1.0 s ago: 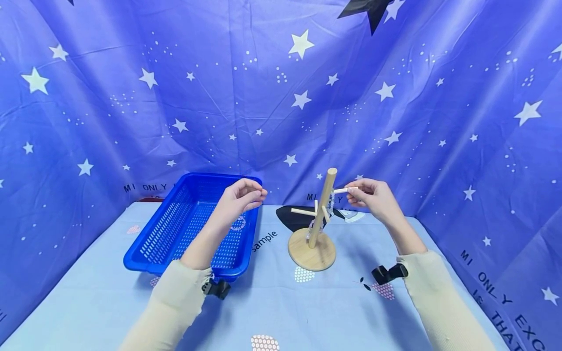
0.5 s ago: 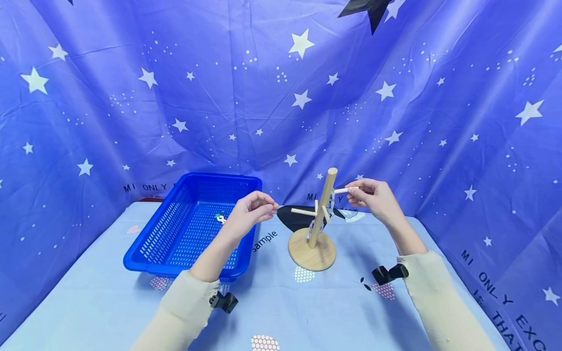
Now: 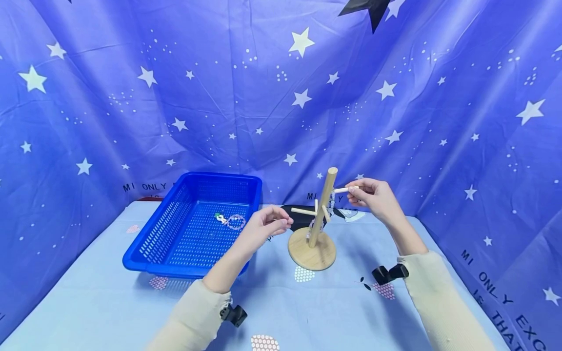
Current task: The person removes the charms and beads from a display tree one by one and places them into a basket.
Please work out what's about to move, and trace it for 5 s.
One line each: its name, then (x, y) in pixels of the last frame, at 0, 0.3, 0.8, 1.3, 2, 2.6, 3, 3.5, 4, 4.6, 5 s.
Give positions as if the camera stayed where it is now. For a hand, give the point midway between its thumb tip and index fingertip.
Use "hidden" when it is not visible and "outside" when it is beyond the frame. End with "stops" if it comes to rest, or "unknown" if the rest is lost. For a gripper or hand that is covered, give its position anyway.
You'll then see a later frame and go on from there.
pink and purple bead bracelet: (310, 231) (310, 231) (310, 231) (310, 231) (310, 228) (309, 227) (309, 218) (309, 206) (302, 201) (287, 187) (281, 172)
left hand: (293, 221) (299, 228) (305, 234) (309, 230) (314, 224) (313, 221) (311, 212) (309, 202) (303, 193) (288, 176) (282, 162)

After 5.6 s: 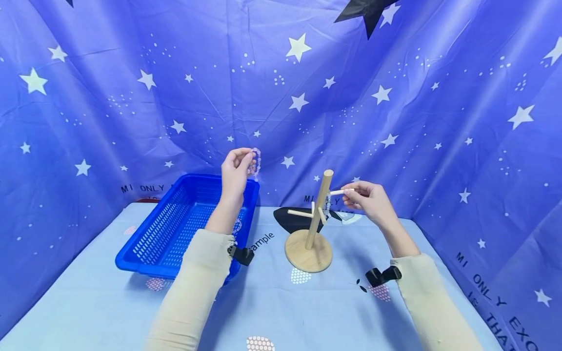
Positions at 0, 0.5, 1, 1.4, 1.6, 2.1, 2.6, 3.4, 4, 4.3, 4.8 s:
pink and purple bead bracelet: (255, 163) (230, 168) (218, 180) (218, 195) (215, 199) (206, 210) (200, 215) stops
left hand: (255, 152) (231, 158) (220, 171) (220, 188) (217, 193) (209, 204) (201, 202) (214, 183) (225, 176) (233, 175) (243, 180)

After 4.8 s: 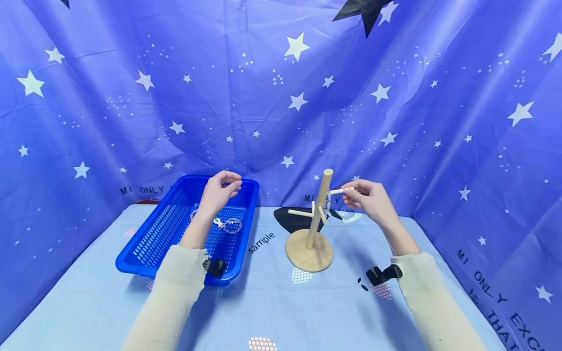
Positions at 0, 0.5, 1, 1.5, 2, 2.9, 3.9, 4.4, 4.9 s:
pale bead bracelet with charm: (328, 204) (328, 204) (328, 204) (328, 204) (328, 204) (328, 204) (314, 209) (310, 204) (299, 189)
left hand: (242, 180) (253, 186) (267, 194) (274, 203) (276, 204) (309, 209) (319, 205) (314, 196) (300, 182)
right hand: (349, 188) (356, 186) (331, 214) (325, 218) (339, 213) (339, 195) (333, 178) stops

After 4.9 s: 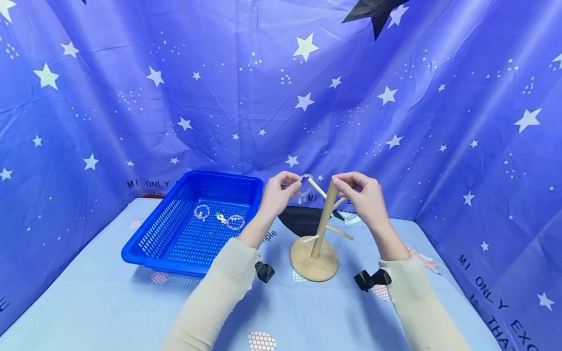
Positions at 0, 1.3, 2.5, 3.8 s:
pale bead bracelet with charm: (305, 187) (242, 186) (221, 228) (219, 233)
left hand: (305, 181) (240, 175) (226, 219) (225, 195)

